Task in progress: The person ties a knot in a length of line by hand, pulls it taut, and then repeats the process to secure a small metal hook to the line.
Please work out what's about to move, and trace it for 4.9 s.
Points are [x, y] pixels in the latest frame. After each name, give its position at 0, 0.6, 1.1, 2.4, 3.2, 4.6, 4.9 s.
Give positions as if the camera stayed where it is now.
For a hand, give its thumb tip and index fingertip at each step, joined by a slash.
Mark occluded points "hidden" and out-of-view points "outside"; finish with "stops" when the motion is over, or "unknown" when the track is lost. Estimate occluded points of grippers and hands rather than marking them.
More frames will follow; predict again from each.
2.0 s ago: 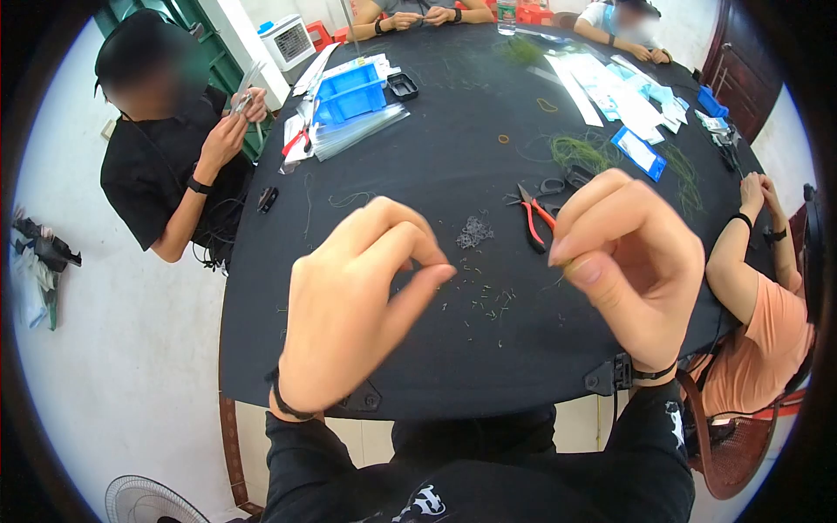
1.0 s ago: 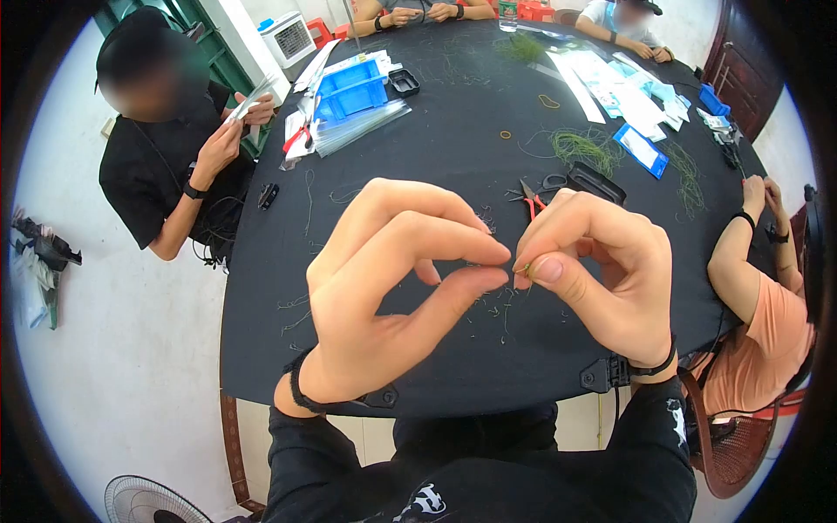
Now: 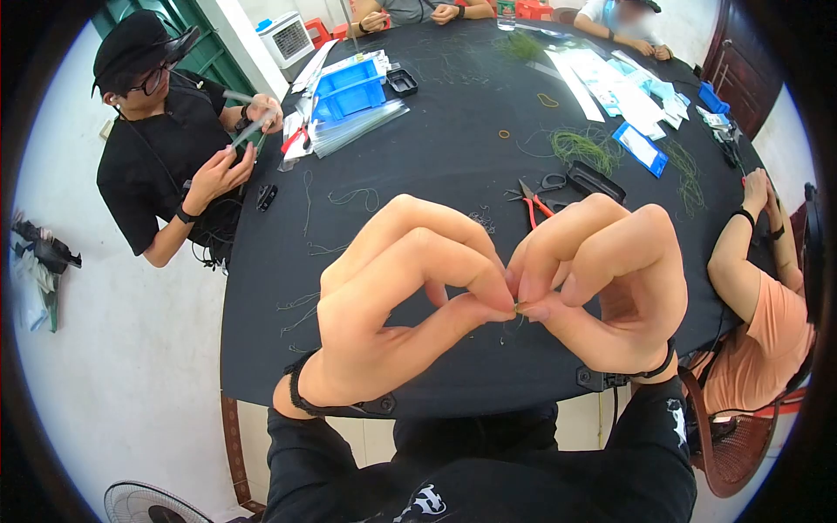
thin green fishing line: [517, 309] [514, 310] [518, 314] [513, 319] [508, 337] [508, 320] [513, 325]
left hand: [506, 308]/[485, 293] [508, 314]/[487, 300] [510, 314]/[487, 305] [490, 300]/[455, 327] [500, 318]/[426, 340] [479, 312]/[426, 330] [487, 314]/[438, 334]
right hand: [523, 298]/[578, 273] [529, 300]/[601, 250] [534, 307]/[609, 264] [534, 314]/[590, 315] [543, 332]/[586, 325] [525, 314]/[565, 324] [527, 317]/[561, 354]

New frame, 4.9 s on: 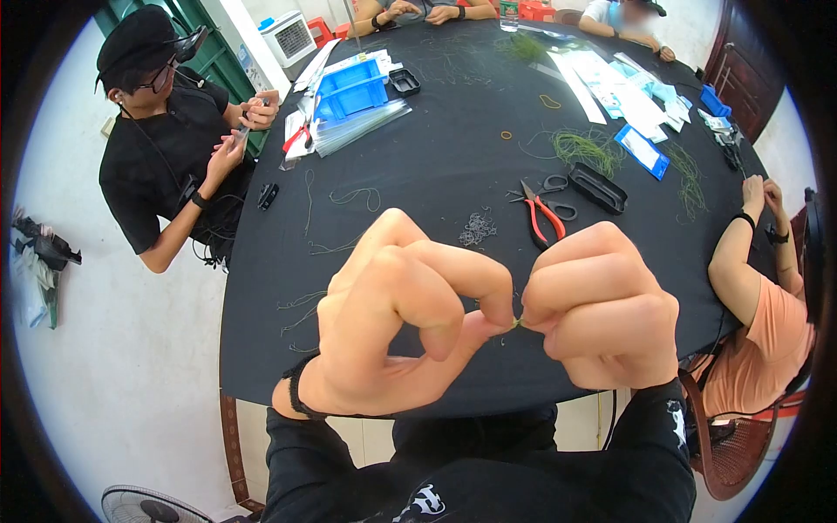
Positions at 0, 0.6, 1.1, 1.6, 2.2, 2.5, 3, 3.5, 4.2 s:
thin green fishing line: [518, 322] [527, 304] [524, 315] [523, 316] [527, 297] [524, 305] [540, 289] [515, 304] [518, 298]
left hand: [491, 312]/[445, 329] [515, 344]/[451, 305] [513, 320]/[459, 321] [506, 326]/[453, 314] [492, 302]/[445, 299] [506, 308]/[464, 287] [500, 301]/[438, 307] [513, 305]/[435, 290] [513, 301]/[429, 287]
right hand: [531, 314]/[566, 350] [546, 296]/[608, 312] [529, 306]/[594, 309] [531, 297]/[570, 327] [548, 293]/[591, 256] [527, 301]/[570, 263] [563, 263]/[609, 251] [523, 301]/[569, 265] [527, 292]/[583, 265]

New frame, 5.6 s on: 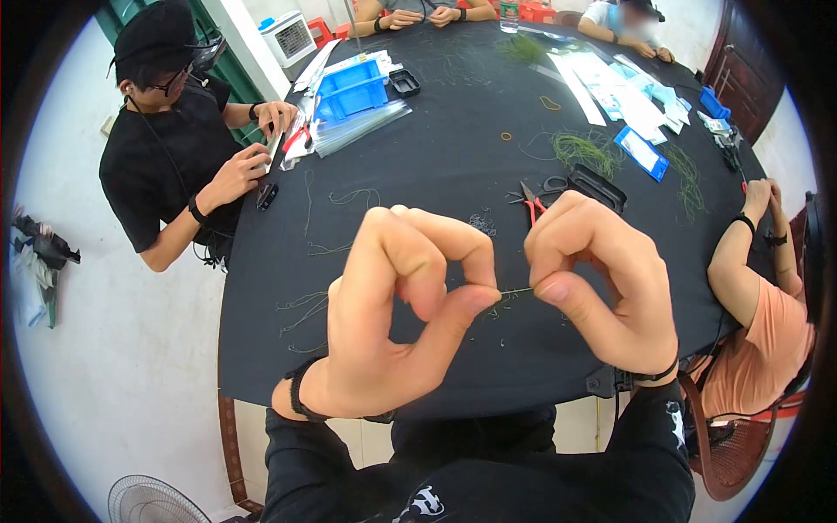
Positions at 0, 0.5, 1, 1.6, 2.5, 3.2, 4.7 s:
thin green fishing line: [515, 290] [505, 274] [505, 264] [514, 293] [522, 320] [524, 340] [518, 330]
left hand: [499, 294]/[427, 287] [494, 289]/[418, 293] [495, 293]/[466, 333] [490, 302]/[428, 299] [519, 330]/[430, 325] [517, 347]/[437, 355] [500, 334]/[401, 296]
right hand: [541, 287]/[546, 272] [516, 282]/[495, 284] [536, 272]/[509, 269] [532, 283]/[520, 274] [537, 310]/[597, 277] [540, 331]/[599, 323] [534, 324]/[606, 367]

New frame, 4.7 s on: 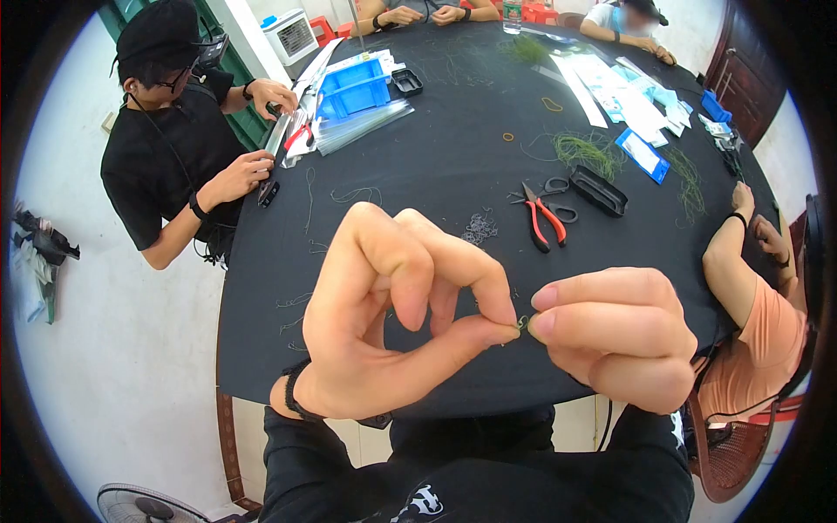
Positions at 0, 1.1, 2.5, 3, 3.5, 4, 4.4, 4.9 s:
thin green fishing line: [523, 323] [526, 320] [520, 314] [518, 317] [521, 312] [521, 298] [527, 300] [529, 293]
left hand: [505, 327]/[415, 289] [514, 332]/[419, 294] [522, 324]/[423, 268] [505, 326]/[416, 280] [499, 315]/[404, 293] [483, 305]/[441, 340] [495, 329]/[456, 369] [498, 314]/[447, 311]
right hand: [537, 317]/[605, 358] [540, 314]/[619, 347] [535, 308]/[607, 344] [524, 312]/[597, 345] [536, 319]/[620, 336] [540, 310]/[622, 285] [543, 314]/[615, 286] [551, 304]/[622, 282]

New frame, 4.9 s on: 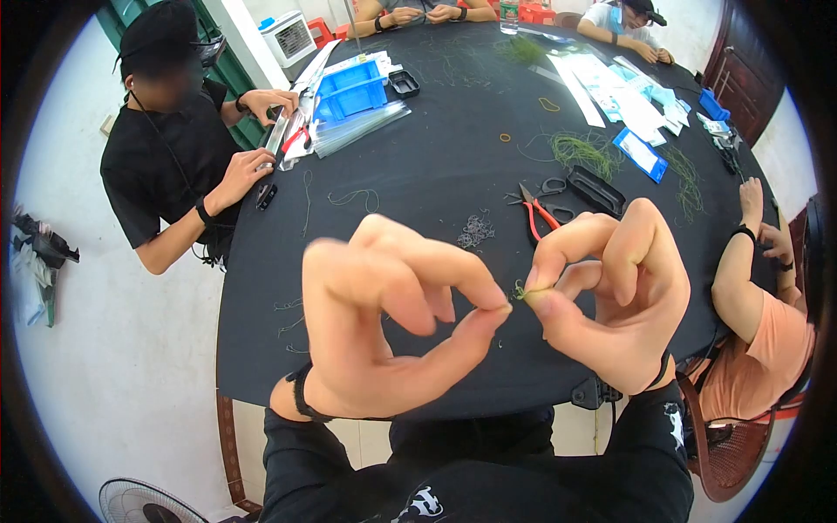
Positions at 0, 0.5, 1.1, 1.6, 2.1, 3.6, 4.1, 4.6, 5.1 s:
left hand: [488, 313]/[427, 308] [492, 312]/[466, 329] [488, 312]/[459, 343] [507, 315]/[426, 260] [492, 314]/[479, 343] [502, 314]/[456, 302] [484, 287]/[430, 259] [482, 298]/[448, 281] [479, 295]/[455, 283]
right hand: [544, 303]/[618, 278] [535, 311]/[616, 306] [532, 315]/[616, 309] [537, 300]/[617, 287] [541, 307]/[618, 303] [537, 312]/[605, 303] [528, 297]/[533, 284] [527, 285]/[537, 282] [520, 291]/[525, 286]

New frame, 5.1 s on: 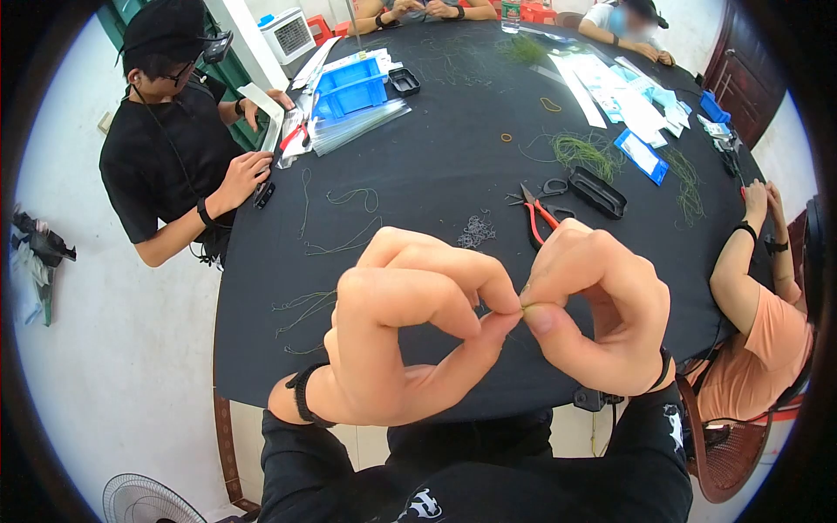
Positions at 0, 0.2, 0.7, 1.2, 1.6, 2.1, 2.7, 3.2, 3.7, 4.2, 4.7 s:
left hand: [490, 311]/[475, 311] [490, 307]/[463, 313] [490, 321]/[431, 294] [504, 313]/[432, 280] [495, 303]/[412, 262] [493, 310]/[410, 295] [496, 309]/[412, 307] [498, 311]/[410, 273] [498, 311]/[407, 282] [499, 308]/[408, 279] [500, 303]/[411, 251]
right hand: [531, 308]/[536, 304] [541, 306]/[537, 300] [540, 307]/[541, 295] [543, 299]/[534, 296] [540, 291]/[562, 266] [526, 310]/[590, 335] [536, 310]/[589, 338] [541, 308]/[598, 328] [532, 309]/[591, 345] [542, 315]/[607, 340] [549, 306]/[599, 336]

